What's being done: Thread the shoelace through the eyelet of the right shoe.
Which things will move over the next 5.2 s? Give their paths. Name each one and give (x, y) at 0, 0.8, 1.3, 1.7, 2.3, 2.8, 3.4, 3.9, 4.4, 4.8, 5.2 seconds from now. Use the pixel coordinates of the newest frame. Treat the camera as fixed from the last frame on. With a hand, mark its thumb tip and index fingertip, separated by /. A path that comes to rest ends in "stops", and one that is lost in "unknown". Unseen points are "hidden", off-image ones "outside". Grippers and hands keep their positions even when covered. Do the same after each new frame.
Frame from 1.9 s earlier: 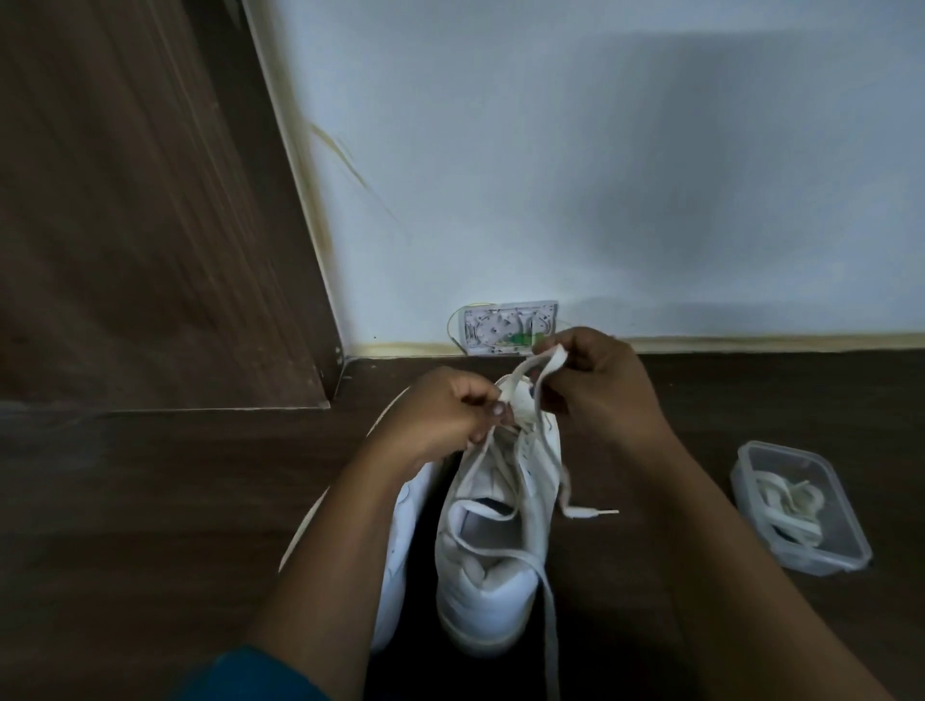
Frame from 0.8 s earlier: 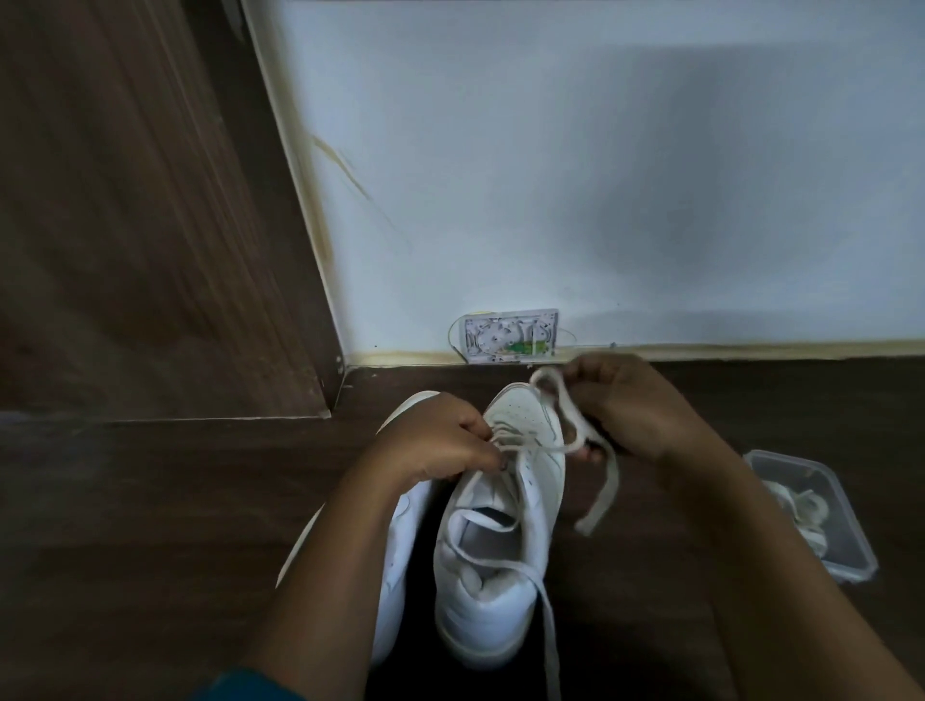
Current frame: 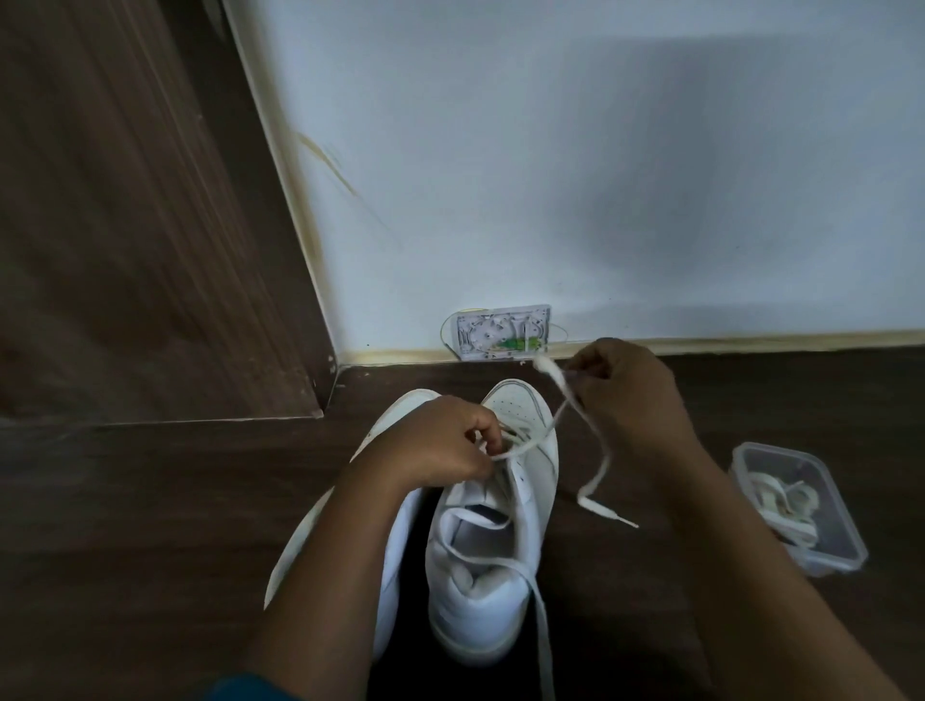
white shoelace: (552, 422) (495, 402) (485, 410) (505, 446) (482, 440) (535, 409) (535, 410) (499, 403) (525, 418) (516, 403) (524, 414)
left hand: (488, 470)/(502, 458) (499, 400)/(501, 395) (491, 386)/(503, 378) (487, 383)/(494, 360) (489, 386)/(502, 375) (486, 387)/(500, 381) (522, 390)/(538, 368) (461, 329)/(466, 344) (521, 393)/(542, 337) (458, 328)/(480, 347) (497, 414)/(512, 372)
right hand: (571, 373)/(558, 370) (484, 452)/(490, 427) (491, 454)/(502, 436) (512, 404)/(516, 430) (490, 453)/(499, 436) (566, 339)/(599, 375) (574, 328)/(555, 335) (571, 365)/(572, 392) (526, 387)/(522, 403) (560, 401)/(563, 413) (550, 400)/(543, 409)

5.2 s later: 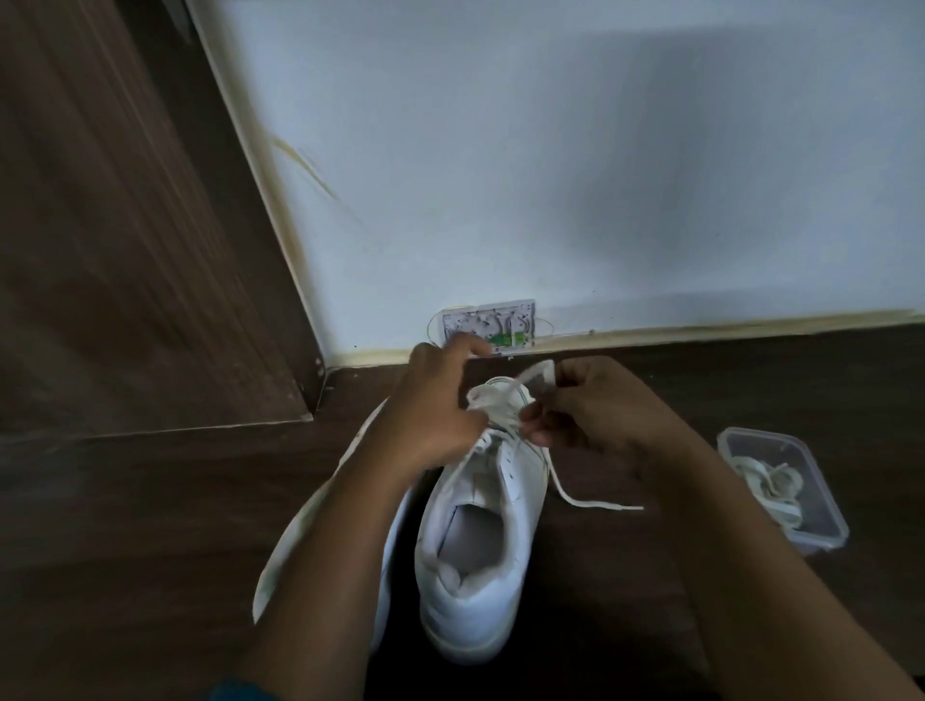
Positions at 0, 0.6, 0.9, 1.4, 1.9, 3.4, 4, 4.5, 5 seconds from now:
white shoelace: (509, 408) (521, 418) (516, 418) (514, 422) (479, 428) (506, 408) (501, 408) (516, 413) (485, 397)
left hand: (482, 408)/(495, 366) (488, 464)/(502, 467) (481, 459)/(497, 456) (498, 431)/(490, 449) (466, 357)/(460, 360) (483, 425)/(484, 437) (465, 355)/(465, 349) (514, 385)/(518, 419) (457, 324)/(456, 328)
right hand: (534, 392)/(527, 402) (534, 451)/(525, 440) (524, 452)/(522, 445) (489, 506)/(490, 433) (499, 438)/(491, 434) (512, 360)/(523, 380) (524, 352)/(525, 378) (525, 307)/(515, 316) (495, 390)/(488, 396)

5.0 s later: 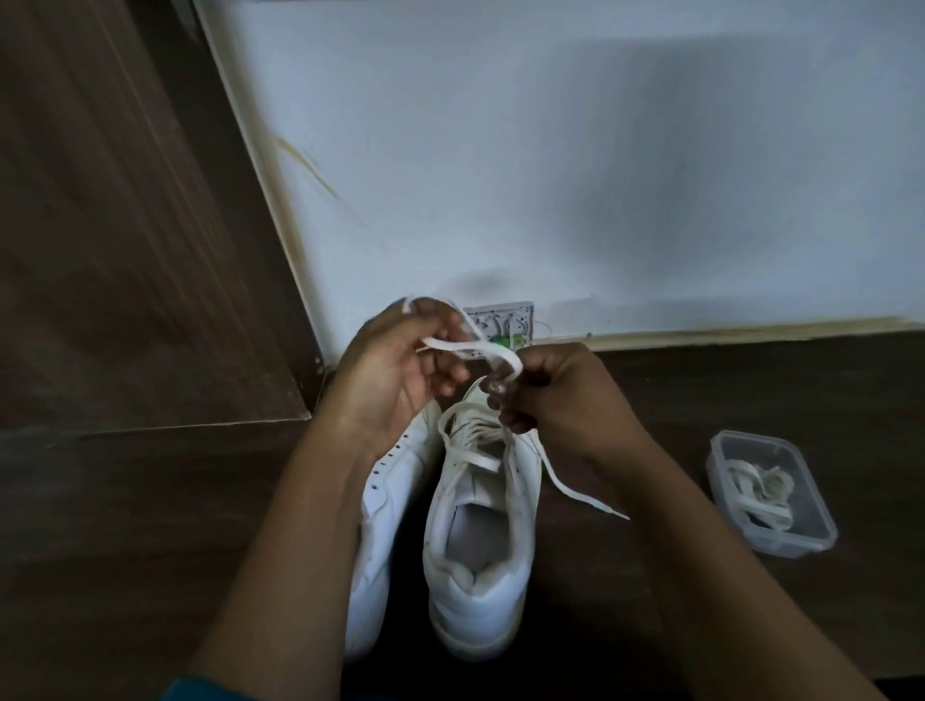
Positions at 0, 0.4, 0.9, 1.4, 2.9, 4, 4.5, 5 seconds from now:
white shoelace: (484, 397) (522, 409) (521, 417) (509, 421) (498, 440) (467, 431) stops
left hand: (457, 326)/(456, 330) (503, 493)/(503, 445) (492, 417)/(476, 429) (471, 383)/(471, 345) (488, 479)/(465, 458) (440, 455)/(449, 448) stops
right hand: (493, 392)/(486, 397) (549, 325)/(534, 337) (535, 334)/(522, 363) (511, 359)/(496, 379) (512, 415)/(500, 420) (469, 432)/(485, 453) (467, 448)/(460, 446) (486, 442)/(471, 438)

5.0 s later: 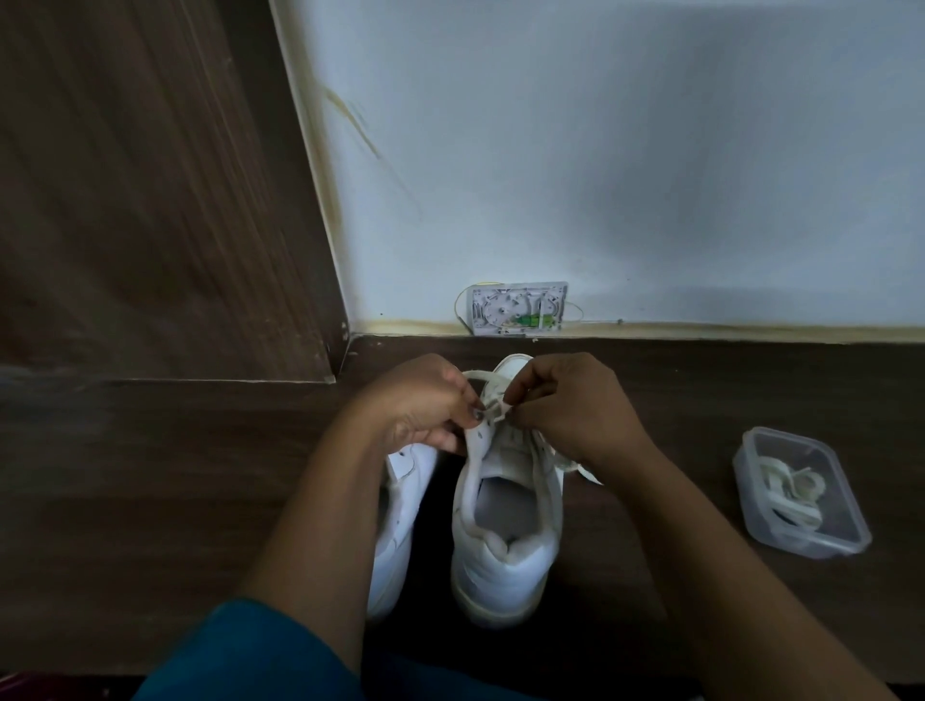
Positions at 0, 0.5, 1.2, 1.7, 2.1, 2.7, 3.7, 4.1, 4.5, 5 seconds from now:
white shoelace: (494, 405) (500, 406) (485, 363) (483, 393) (472, 406) (504, 388) (471, 380) (452, 384) (462, 404) (500, 380)
left hand: (474, 424)/(485, 417) (478, 412)/(487, 416) (462, 268)/(476, 288) (443, 274)/(412, 320) (457, 381)/(441, 423) (524, 304)/(507, 337) (428, 241)/(457, 198) (461, 249)/(461, 133) (474, 306)/(543, 269) (464, 383)/(507, 374)
right hand: (519, 417)/(507, 411) (504, 424)/(493, 408) (488, 415)/(486, 418) (544, 317)/(535, 332) (498, 391)/(514, 414) (525, 359)/(534, 384) (516, 415)/(530, 398) (526, 393)/(498, 344) (516, 393)/(476, 364) (518, 412)/(501, 361)

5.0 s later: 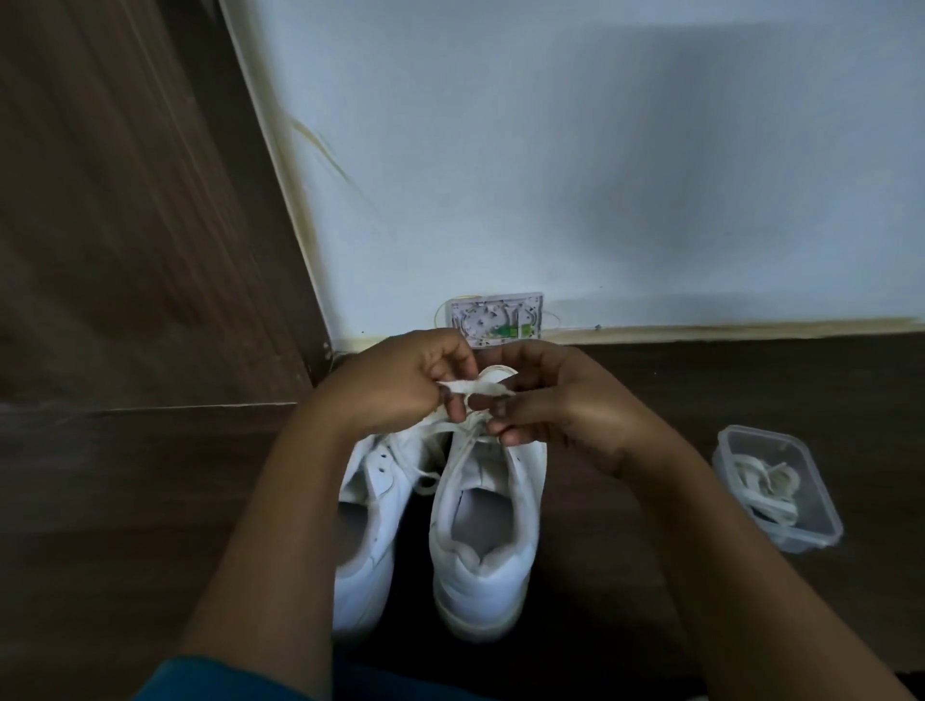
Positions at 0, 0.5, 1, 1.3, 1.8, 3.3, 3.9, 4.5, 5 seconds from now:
white shoelace: (471, 393) (485, 419) (425, 486) (512, 426) (513, 428) (515, 379) (527, 408) (489, 409) (470, 422)
white sneaker with lace: (486, 506) (486, 506) (486, 506) (488, 505) (487, 506) (504, 503) stops
left hand: (437, 398)/(477, 388) (486, 405)/(489, 408) (504, 431)/(514, 427) (502, 433)/(507, 436) (496, 449)/(503, 454) (521, 318)/(529, 352) (481, 446)/(491, 420) (437, 318)/(445, 301) (336, 232)/(406, 215)
right hand: (489, 424)/(471, 375) (498, 416)/(515, 400) (526, 444)/(519, 442) (537, 452)/(521, 442) (534, 454)/(520, 444) (548, 328)/(550, 304) (576, 303)/(556, 317) (546, 408)/(558, 428) (557, 376)/(557, 392)

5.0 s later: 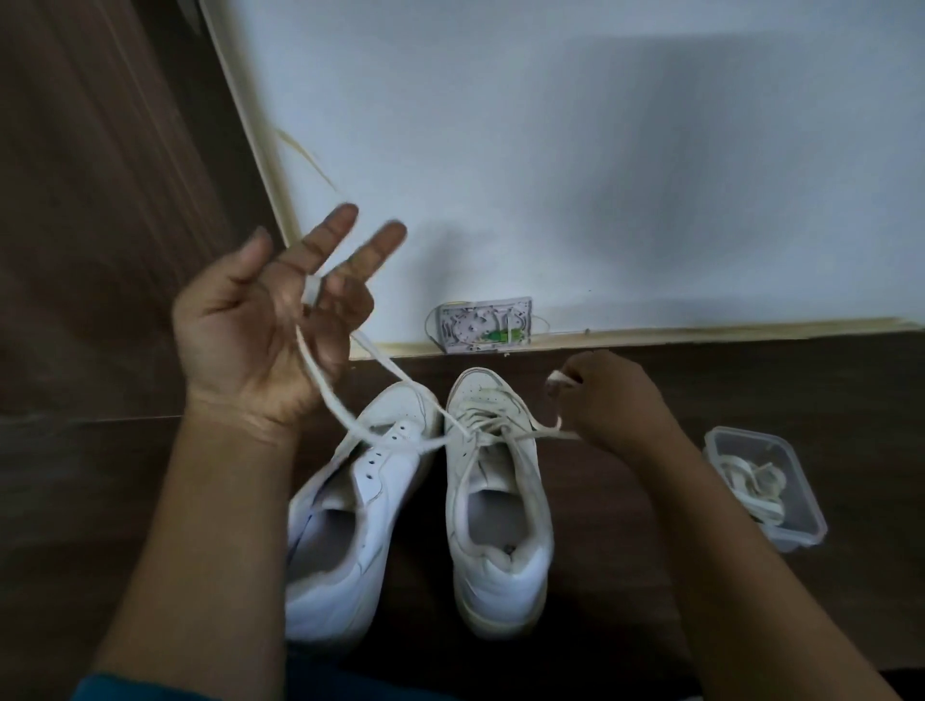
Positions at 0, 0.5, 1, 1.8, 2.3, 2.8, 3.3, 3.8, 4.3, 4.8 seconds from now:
white shoelace: (455, 428) (487, 430) (503, 422) (472, 413) (473, 423) (448, 445) (460, 443) (459, 439) (463, 436) (469, 429)
left hand: (316, 243)/(387, 225) (479, 434)/(496, 418) (512, 424)/(508, 377) (446, 316)/(438, 315) (451, 365)/(468, 377) (483, 414)/(503, 384) (454, 447)/(462, 440) (443, 433)/(444, 445) (444, 432)/(451, 444) (457, 444)/(459, 457)
right hand: (543, 380)/(544, 397) (529, 427)/(523, 422) (485, 352)/(506, 394) (540, 323)/(575, 355) (491, 358)/(490, 397) (471, 403)/(470, 415) (481, 460)/(479, 456) (491, 459)/(478, 457) (478, 459)/(471, 454) (482, 471)/(471, 463)

